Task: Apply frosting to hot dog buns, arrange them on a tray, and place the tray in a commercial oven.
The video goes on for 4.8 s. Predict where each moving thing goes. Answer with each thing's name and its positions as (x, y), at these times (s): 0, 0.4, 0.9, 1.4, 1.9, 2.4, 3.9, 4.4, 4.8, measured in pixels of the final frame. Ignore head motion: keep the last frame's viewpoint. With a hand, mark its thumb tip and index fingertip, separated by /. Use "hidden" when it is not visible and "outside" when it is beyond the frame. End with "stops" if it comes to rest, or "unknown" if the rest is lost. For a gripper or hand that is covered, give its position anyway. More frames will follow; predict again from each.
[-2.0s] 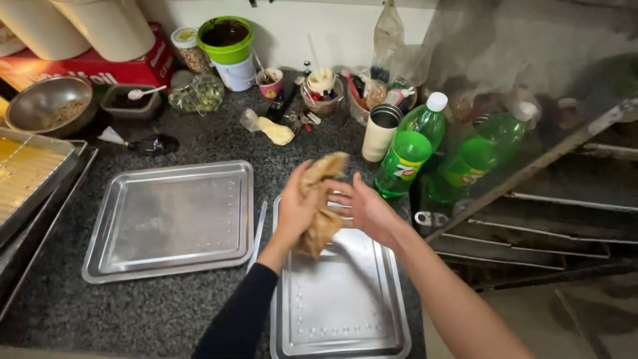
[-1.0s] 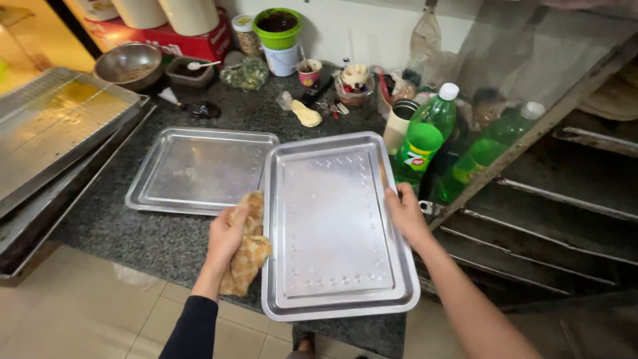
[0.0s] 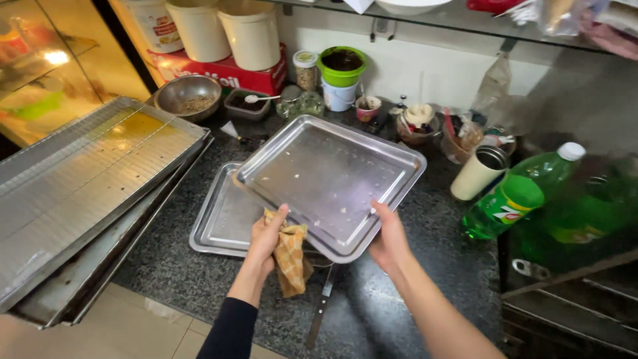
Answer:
yellow checkered cloth: (289, 254) (298, 222) (313, 228) (309, 197) (280, 177) (327, 175) (225, 203) (371, 248) (372, 279)
shiny steel tray: (331, 185) (327, 173) (319, 163) (308, 170) (316, 176) (319, 169) (355, 170) (390, 214) (401, 235)
left hand: (283, 209)/(283, 216) (294, 202)/(275, 185) (299, 229)/(297, 213) (297, 190)/(279, 173) (277, 177)/(266, 162) (319, 177)/(295, 154) (196, 186)/(192, 187) (363, 287)/(360, 279) (347, 317)/(356, 285)
right hand: (374, 202)/(367, 197) (378, 174)/(360, 176) (379, 153)/(356, 154) (357, 162)/(335, 167) (382, 165)/(356, 167) (380, 159)/(354, 164) (420, 187)/(409, 180) (449, 250)/(442, 234) (467, 275)/(459, 258)

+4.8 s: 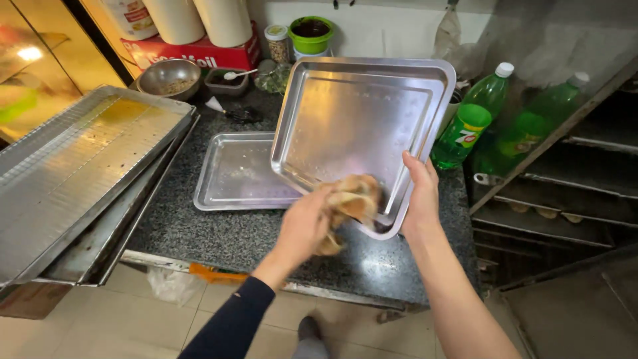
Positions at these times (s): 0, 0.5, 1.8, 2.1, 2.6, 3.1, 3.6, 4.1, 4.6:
yellow checkered cloth: (349, 207) (256, 162) (383, 152) stops
shiny steel tray: (359, 140) (340, 150) (459, 272) (433, 269) (407, 260) (407, 260) (407, 260) (426, 261) (557, 346)
steel tray with crumbs: (239, 174) (239, 174) (239, 174) (239, 174) (239, 174) (239, 174) (258, 164) (281, 195) (347, 242)
left hand: (327, 212)/(331, 186) (242, 165)/(231, 156) (392, 262)/(377, 240) (383, 285)/(376, 265) (336, 250)/(328, 242) (258, 204)/(255, 203) (245, 193)/(248, 196) (245, 209)/(245, 214) (305, 235)/(304, 239)
right hand: (408, 157)/(404, 150) (391, 156)/(385, 152) (505, 320)/(490, 309) (460, 329)/(443, 322) (446, 290)/(430, 298) (368, 200)/(357, 209) (429, 231)/(438, 235) (485, 281)/(497, 289) outside

